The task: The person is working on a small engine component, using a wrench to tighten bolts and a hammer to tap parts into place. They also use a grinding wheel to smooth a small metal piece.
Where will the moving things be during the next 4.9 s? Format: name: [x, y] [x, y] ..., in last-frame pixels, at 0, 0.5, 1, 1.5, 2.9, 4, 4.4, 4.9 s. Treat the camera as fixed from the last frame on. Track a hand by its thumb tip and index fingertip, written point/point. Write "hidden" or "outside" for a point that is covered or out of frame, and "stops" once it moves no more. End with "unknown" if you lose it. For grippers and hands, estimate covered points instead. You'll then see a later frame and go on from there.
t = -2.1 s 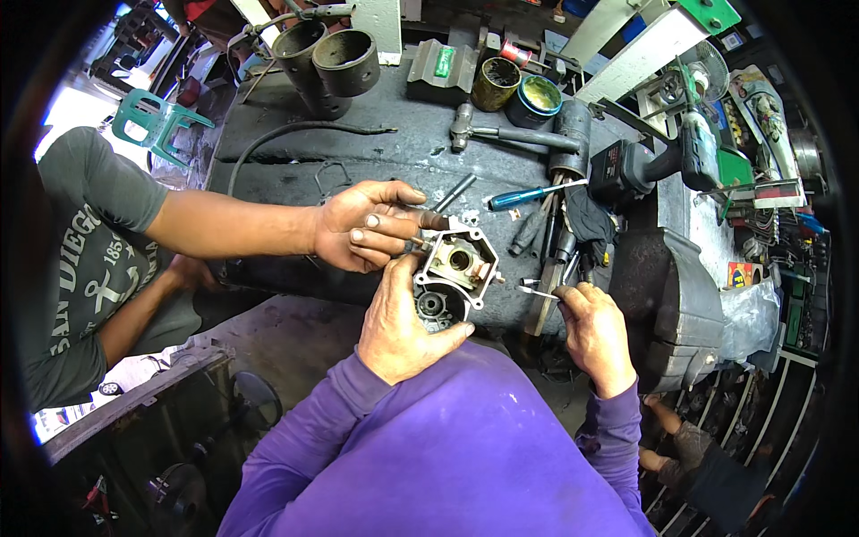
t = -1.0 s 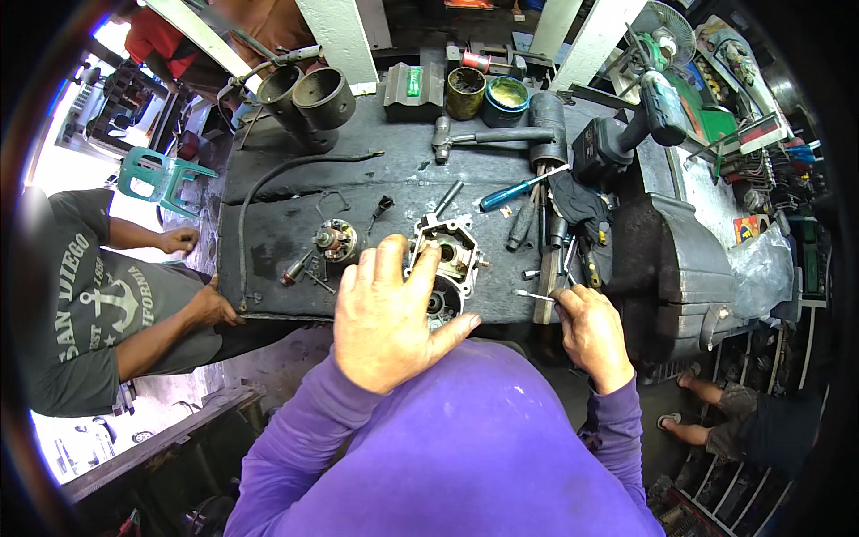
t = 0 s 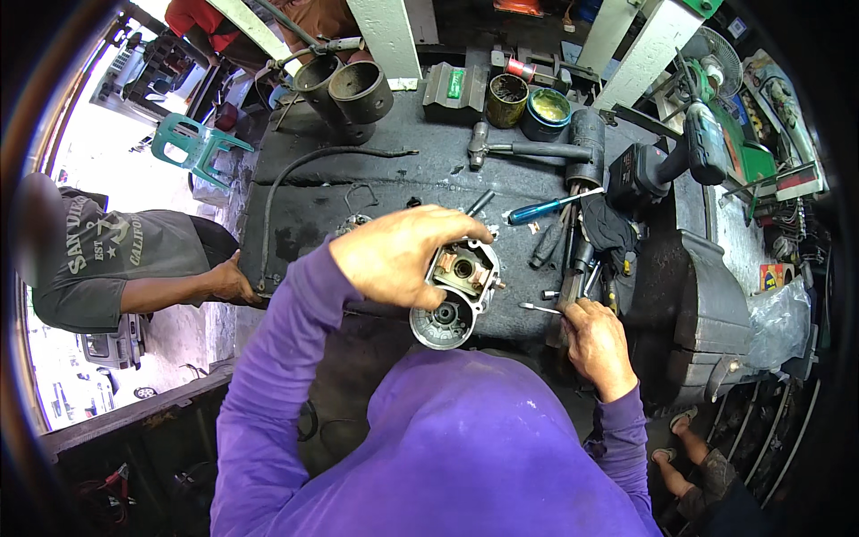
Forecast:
silver starter motor housing: [454, 289] [473, 287] [477, 277] [479, 263] [459, 250] [448, 247] stops
silver open-end wrench: [552, 311] [558, 326] [552, 335] [550, 339] [538, 342] [543, 320] [547, 321] [549, 330]
copper terminal bolt with contact plate: hidden hidden hidden [468, 309] [497, 276] [485, 274] stops
left hand: [432, 292]/[482, 236] [447, 327]/[453, 207] [457, 305]/[451, 229] [435, 303]/[478, 226] [437, 308]/[423, 225] [438, 331]/[434, 242] [445, 317]/[424, 223] [452, 333]/[429, 249]
right hand: [567, 324]/[564, 312] [568, 340]/[567, 329] [562, 346]/[562, 337] [561, 351]/[561, 341] [542, 354]/[546, 346] [552, 333]/[553, 323] [555, 333]/[556, 323] [563, 346]/[563, 331]

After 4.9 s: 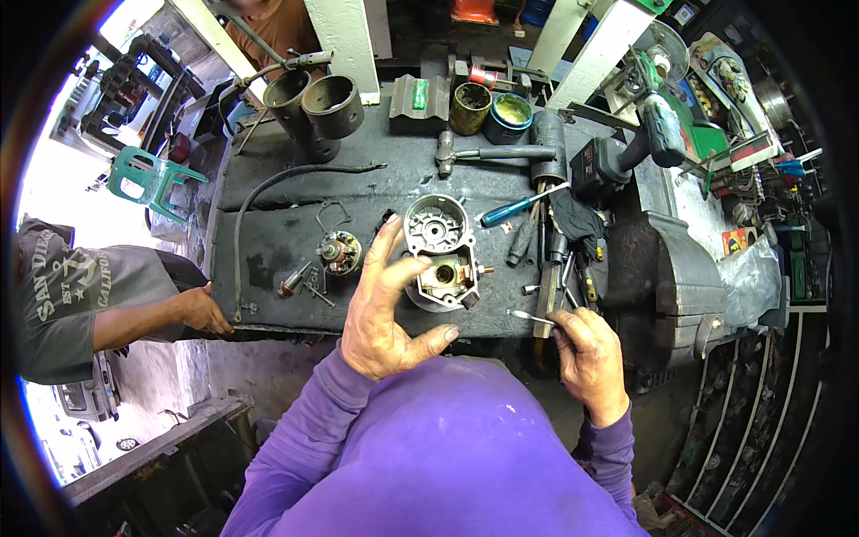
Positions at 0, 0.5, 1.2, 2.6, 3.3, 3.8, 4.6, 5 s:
silver open-end wrench: [541, 320] [539, 321] [536, 320] [525, 314] [501, 304] [496, 298] [483, 291] [483, 292]
left hand: [456, 334]/[427, 254] [464, 334]/[453, 275] [453, 331]/[443, 269] [419, 284]/[401, 251] [432, 289]/[400, 230] [450, 340]/[442, 285] [443, 336]/[448, 270] [452, 342]/[446, 261]
right hand: [557, 332]/[555, 318] [551, 332]/[548, 319] [546, 332]/[544, 318] [535, 336]/[534, 319] [502, 326]/[504, 298] [497, 325]/[499, 298] [487, 325]/[489, 297] [489, 327]/[492, 300]

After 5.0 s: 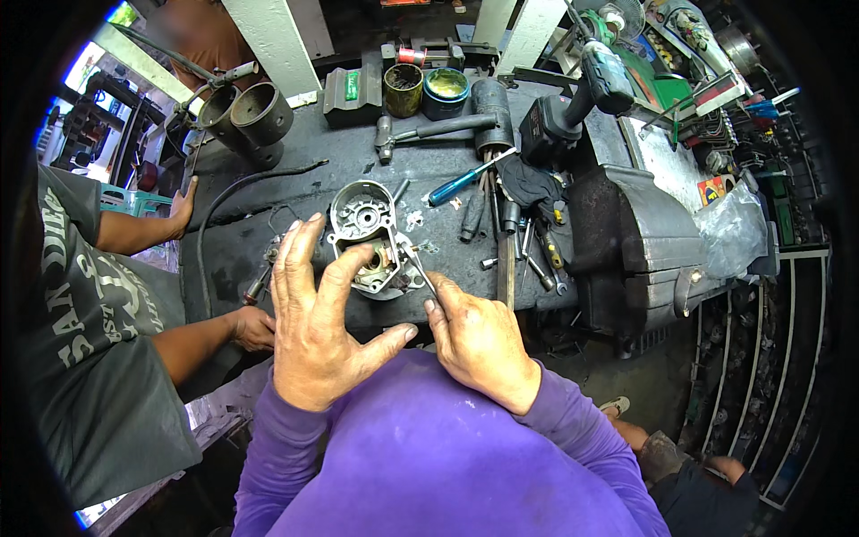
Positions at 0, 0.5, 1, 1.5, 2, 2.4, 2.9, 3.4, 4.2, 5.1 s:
silver open-end wrench: [423, 273] [476, 265] [434, 281] [433, 282] [428, 275] [421, 278] [429, 288] [427, 284] [422, 273] [471, 307]
left hand: [394, 328]/[365, 246] [379, 335]/[329, 270] [391, 340]/[364, 292] [408, 330]/[351, 265] [344, 320]/[296, 281] [364, 314]/[305, 255] [393, 302]/[323, 216] [390, 291]/[338, 221] [392, 282]/[341, 216] [374, 312]/[308, 227]
right hand: [433, 308]/[434, 279] [482, 294]/[479, 270] [449, 309]/[446, 282] [445, 309]/[444, 280] [443, 310]/[444, 280] [432, 316]/[434, 281] [427, 314]/[431, 283] [421, 315]/[431, 291] [426, 299]/[441, 301] [478, 282]/[478, 280]

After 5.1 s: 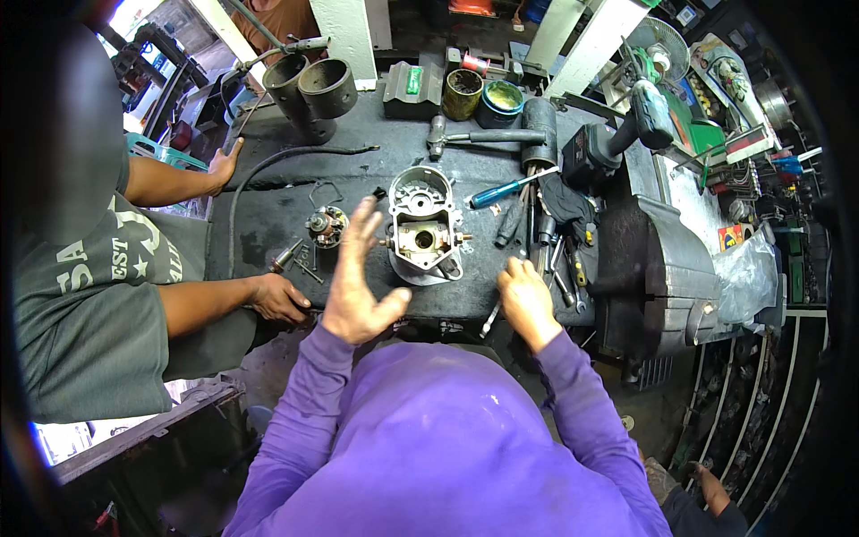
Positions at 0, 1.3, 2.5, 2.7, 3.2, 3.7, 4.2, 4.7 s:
silver open-end wrench: [495, 310] [486, 273] stops
left hand: [414, 292]/[365, 198] [428, 247]/[429, 228] [426, 252]/[428, 235] [423, 248]/[427, 230] stops
right hand: [504, 288]/[505, 287] [471, 227]/[469, 225] [474, 229]/[468, 221] [474, 231]/[468, 228] [467, 232]/[464, 217] [462, 236]/[449, 219] stops

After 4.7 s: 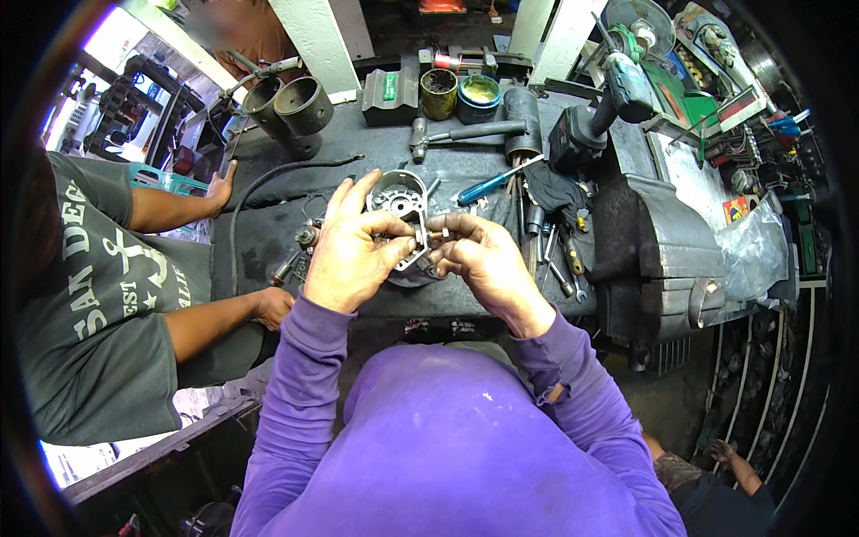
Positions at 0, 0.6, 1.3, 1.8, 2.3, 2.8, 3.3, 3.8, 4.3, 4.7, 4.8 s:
copper terminal bolt with contact plate: [431, 235] [432, 235] [429, 236] [423, 237] [425, 237] [421, 236] [420, 239] [415, 241] [399, 244] [433, 265] [470, 278]
left hand: [402, 248]/[405, 229] [403, 249]/[406, 230] [403, 248]/[405, 230] [394, 253]/[401, 229] [401, 249]/[409, 228] [400, 252]/[408, 229] [401, 251]/[411, 227] [402, 250]/[405, 231] [386, 255]/[389, 234] [411, 283]/[415, 247] [446, 296]/[449, 262]
right hand: [442, 240]/[426, 227] [443, 239]/[428, 227] [437, 232]/[430, 227] [436, 231]/[435, 229] [430, 247]/[428, 232] [433, 244]/[432, 236] [433, 244]/[432, 237] [431, 246]/[427, 237] [446, 240]/[442, 236] [441, 315]/[449, 234] [454, 324]/[462, 247]

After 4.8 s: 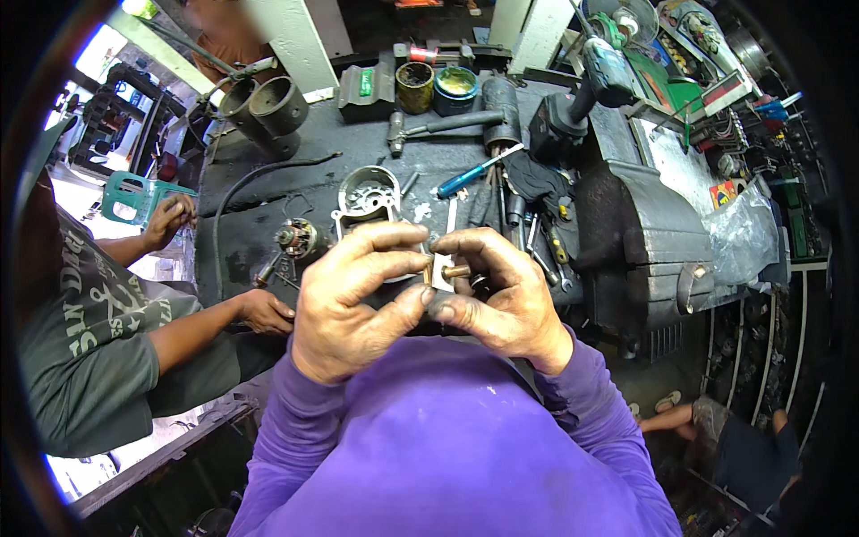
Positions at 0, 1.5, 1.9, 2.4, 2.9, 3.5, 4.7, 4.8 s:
copper terminal bolt with contact plate: [444, 271] [451, 282] [451, 283] [459, 307] [455, 298] stops
left hand: [421, 291]/[422, 256] [441, 287]/[445, 280] [444, 286]/[446, 281] [447, 306]/[452, 308] [447, 303]/[447, 301] [449, 296]/[450, 293] [445, 301]/[446, 303] [445, 299]/[446, 300]
right hand: [430, 319]/[436, 240] [461, 284]/[452, 273] [459, 283]/[452, 276] [464, 306]/[461, 302] [458, 300]/[454, 295] [464, 300]/[462, 292] [454, 308]/[452, 293] [454, 306]/[453, 292]

